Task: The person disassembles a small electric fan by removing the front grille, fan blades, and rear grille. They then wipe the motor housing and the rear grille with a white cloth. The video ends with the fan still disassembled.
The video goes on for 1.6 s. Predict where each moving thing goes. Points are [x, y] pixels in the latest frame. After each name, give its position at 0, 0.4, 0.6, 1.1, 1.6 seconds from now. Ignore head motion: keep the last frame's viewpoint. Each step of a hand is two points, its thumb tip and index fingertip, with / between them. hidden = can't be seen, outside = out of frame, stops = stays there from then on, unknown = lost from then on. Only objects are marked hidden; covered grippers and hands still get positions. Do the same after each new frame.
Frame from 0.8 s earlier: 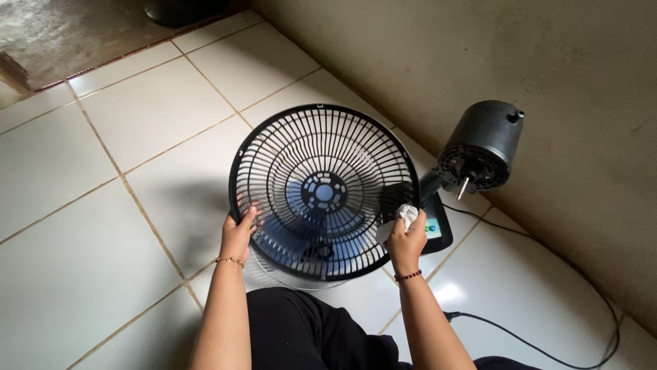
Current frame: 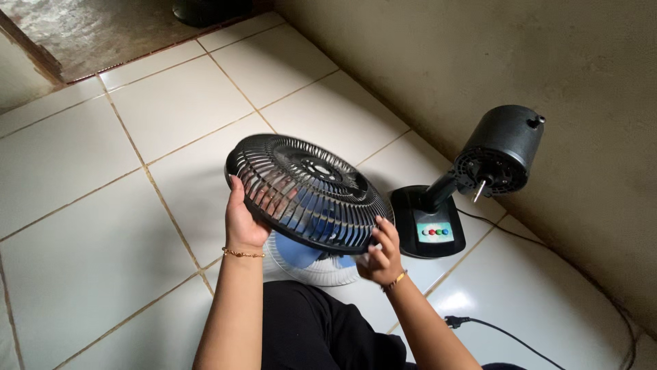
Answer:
black fan grille: [310, 192] [299, 182] [313, 190] [310, 182] [326, 187]
white cloth: [363, 258] [375, 231] [322, 225] [326, 238] [306, 224]
left hand: [232, 178]/[263, 169] [243, 189]/[264, 174] [270, 197]/[291, 182] [264, 197]/[284, 178] [278, 200]/[302, 185]
right hand: [358, 252]/[372, 246] [373, 238]/[388, 230] [335, 229]/[331, 212] [344, 242]/[332, 230] [331, 233]/[314, 223]

